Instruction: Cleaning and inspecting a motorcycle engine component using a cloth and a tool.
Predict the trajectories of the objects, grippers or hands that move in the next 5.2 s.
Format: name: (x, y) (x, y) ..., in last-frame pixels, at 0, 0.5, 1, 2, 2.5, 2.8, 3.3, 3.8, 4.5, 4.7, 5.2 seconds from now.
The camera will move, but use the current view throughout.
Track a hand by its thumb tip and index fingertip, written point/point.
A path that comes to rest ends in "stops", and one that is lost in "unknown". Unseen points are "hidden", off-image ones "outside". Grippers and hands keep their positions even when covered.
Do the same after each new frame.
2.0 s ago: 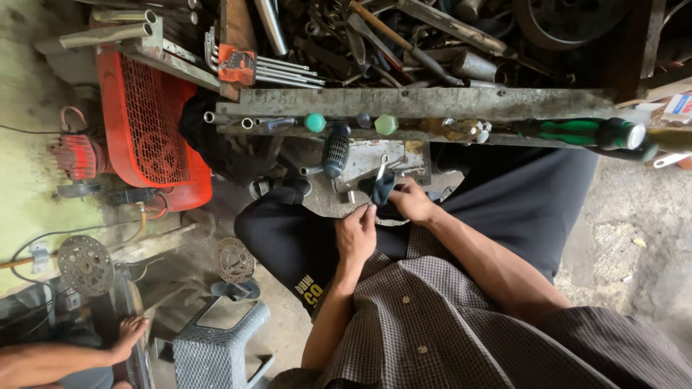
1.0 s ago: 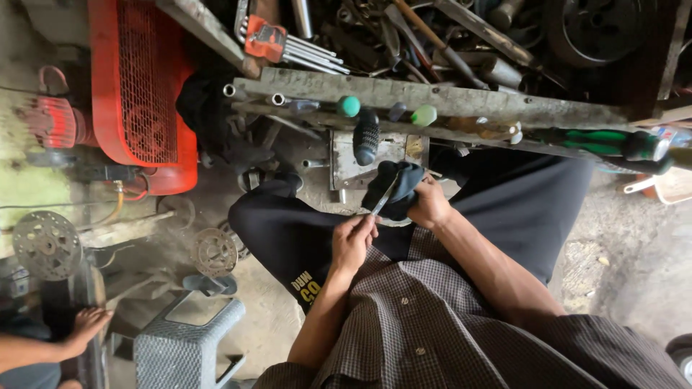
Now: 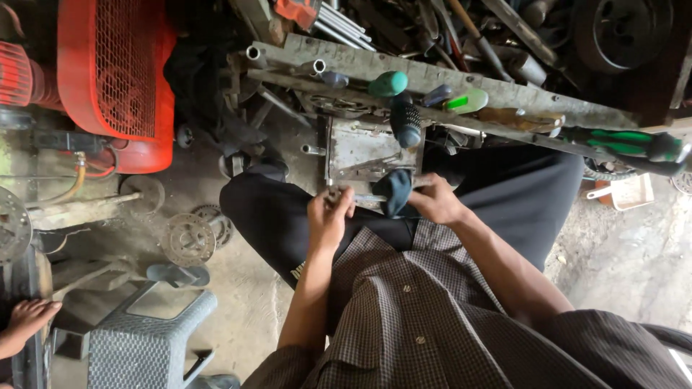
small silver wrench: (363, 199) (381, 204) (390, 198) (402, 168) (392, 182) (385, 182) (378, 177) (378, 171) (393, 183) (376, 185) (373, 191)
dark blue-grey cloth: (396, 190) (386, 216) (395, 192) (384, 187) (400, 165) (402, 164) (411, 159) (396, 172) (404, 164) (389, 167) (388, 174)
left hand: (353, 191)/(355, 193) (376, 174)/(381, 180) (389, 176)/(389, 166) (384, 201)/(379, 203) (378, 203)/(380, 213) (364, 201)/(373, 217) (364, 193)/(368, 209) (364, 190)/(362, 198) (377, 205)/(372, 205) (360, 197)/(355, 199) (362, 204)/(354, 199)
right hand: (401, 193)/(397, 197) (389, 231)/(384, 225) (400, 199)/(395, 198) (388, 196)/(383, 193) (406, 158)/(400, 162) (409, 153)/(401, 156) (409, 153)/(407, 147) (406, 152)/(400, 156) (413, 152)/(403, 155) (394, 172)/(389, 171) (392, 183)/(393, 170)

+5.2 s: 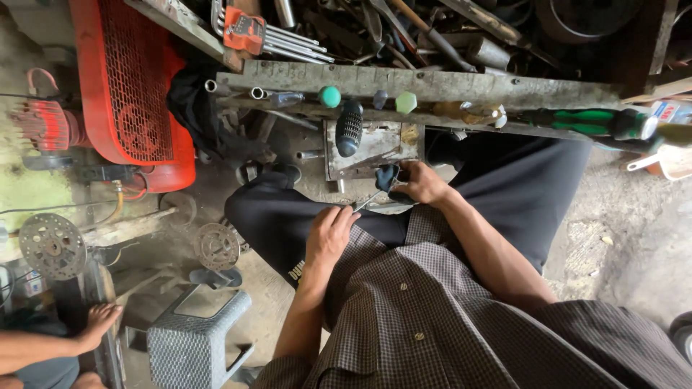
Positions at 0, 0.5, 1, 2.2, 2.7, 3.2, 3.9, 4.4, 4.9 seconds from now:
small silver wrench: (368, 201) (372, 191) (371, 183) (378, 180) (371, 180) (363, 187) (357, 185) (356, 184) (316, 172)
dark blue-grey cloth: (389, 182) (389, 180) (395, 177) (408, 178) (412, 168) (378, 185) (389, 173) (370, 192) (385, 191)
left hand: (357, 215)/(350, 210) (364, 206)/(357, 200) (359, 198)/(352, 193) (367, 194)/(364, 187) (355, 184)/(355, 173) (367, 183)/(360, 183) (343, 182)/(340, 185) (350, 184)/(348, 178) (298, 171)/(301, 165)
right hand: (393, 190)/(394, 177) (391, 167)/(390, 167) (398, 157)/(394, 163) (410, 163)/(407, 159) (410, 170)/(407, 167) (376, 194)/(377, 179) (375, 195)/(382, 191) (367, 195)/(366, 191) (381, 184)/(379, 187)

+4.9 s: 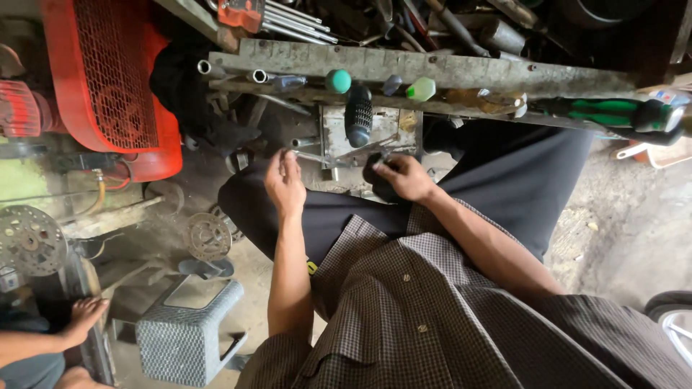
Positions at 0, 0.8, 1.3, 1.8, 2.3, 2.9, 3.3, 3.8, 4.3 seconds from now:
small silver wrench: (309, 157) (353, 160) (358, 161) (355, 165) (367, 164) (365, 153) (374, 175) (369, 169) (375, 169)
dark blue-grey cloth: (381, 176) (377, 184) (379, 191) (396, 169) (388, 161) (373, 164) (388, 151) (394, 149) (385, 156)
left hand: (291, 155)/(293, 149) (359, 169)/(349, 151) (364, 171)/(359, 151) (358, 175)/(354, 161) (362, 178)/(358, 169) (352, 175)/(359, 179) (364, 186)/(370, 193) (350, 179)/(363, 201) (363, 173)/(361, 200)
right hand: (377, 169)/(374, 173) (373, 180)/(376, 188) (377, 180)/(374, 181) (391, 164)/(385, 169) (387, 152)/(381, 154) (383, 152)/(376, 157) (394, 142)/(384, 148) (400, 141)/(396, 141) (396, 142)/(387, 146)

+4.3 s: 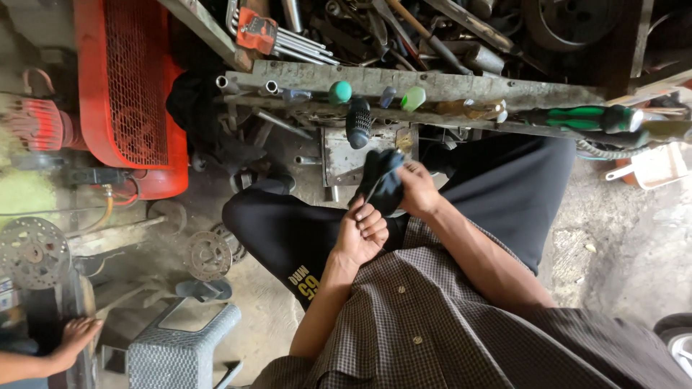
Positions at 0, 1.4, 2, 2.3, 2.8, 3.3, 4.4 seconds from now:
small silver wrench: (372, 192) (382, 185) (346, 185) (355, 186) (356, 184) (375, 187) (399, 196)
dark blue-grey cloth: (382, 180) (378, 186) (367, 202) (375, 199) (384, 202) (397, 181) (376, 187)
left hand: (361, 196)/(359, 222) (366, 199)/(377, 208) (325, 175)/(333, 170) (339, 175)/(344, 167) (358, 187)/(358, 178) (385, 195)/(377, 191) (403, 206)/(399, 194)
right hand: (392, 167)/(383, 171) (383, 185)/(378, 188) (372, 204)/(370, 204) (377, 206)/(377, 199) (387, 207)/(384, 202) (401, 183)/(397, 173) (391, 191)/(395, 182)

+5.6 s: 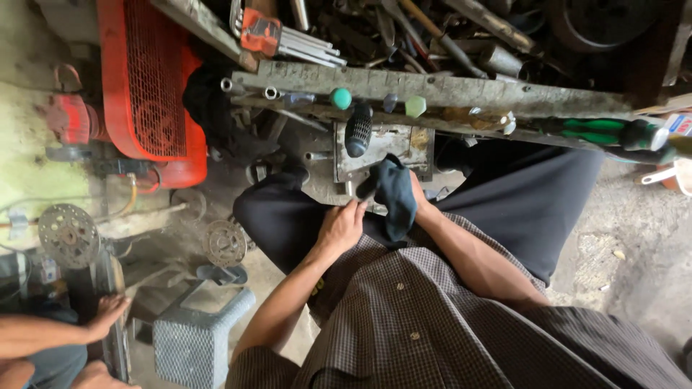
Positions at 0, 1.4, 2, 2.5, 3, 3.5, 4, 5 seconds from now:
small silver wrench: (367, 198) (372, 194) (371, 194) (364, 194) (370, 182) (378, 195) (366, 191) (361, 181)
left hand: (365, 205)/(359, 210) (370, 205)/(372, 215) (367, 205)/(364, 210) (368, 202)/(373, 211) (362, 194)/(370, 210) (370, 204)/(366, 225) (362, 203)/(364, 208) (356, 195)/(364, 212)
right hand: (383, 183)/(382, 180) (379, 183)/(379, 173) (377, 184)/(382, 175) (376, 190)/(376, 178) (372, 182)/(374, 170) (375, 166)/(377, 171) (372, 167)/(378, 165) (376, 184)/(367, 184)

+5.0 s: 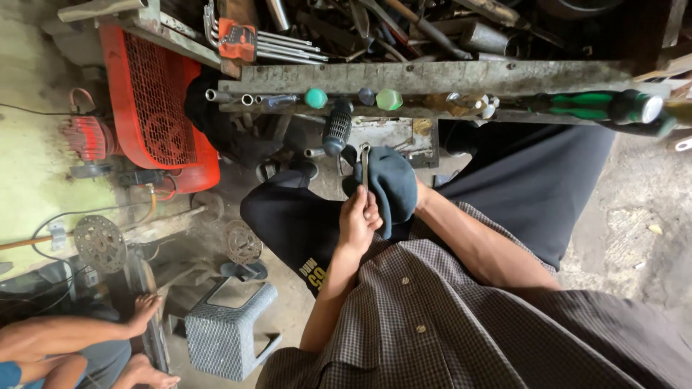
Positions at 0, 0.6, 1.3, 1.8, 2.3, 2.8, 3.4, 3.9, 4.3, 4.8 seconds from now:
small silver wrench: (364, 175) (372, 183) (367, 172) (352, 179) (340, 174) (345, 179) (360, 177) (368, 179) (363, 178) (342, 182)
dark blue-grey cloth: (388, 186) (394, 168) (387, 187) (385, 181) (382, 180) (392, 188) (408, 192) (427, 193) (414, 195) (409, 189)
left hand: (360, 190)/(370, 206) (366, 193)/(380, 211) (360, 194)/(374, 213) (352, 183)/(348, 176) (352, 175)/(355, 175) (324, 172)/(330, 180) (366, 175)/(372, 177) (382, 187)/(383, 183) (378, 182)/(379, 178) (357, 182)/(359, 178)
right hand: (380, 177)/(371, 177) (376, 173)/(376, 170) (377, 190)/(372, 182) (376, 197)/(370, 182) (367, 190)/(369, 180) (382, 200)/(386, 195) (403, 201)/(398, 193) (421, 203)/(413, 198) (408, 212)/(400, 195) (404, 199)/(396, 190)

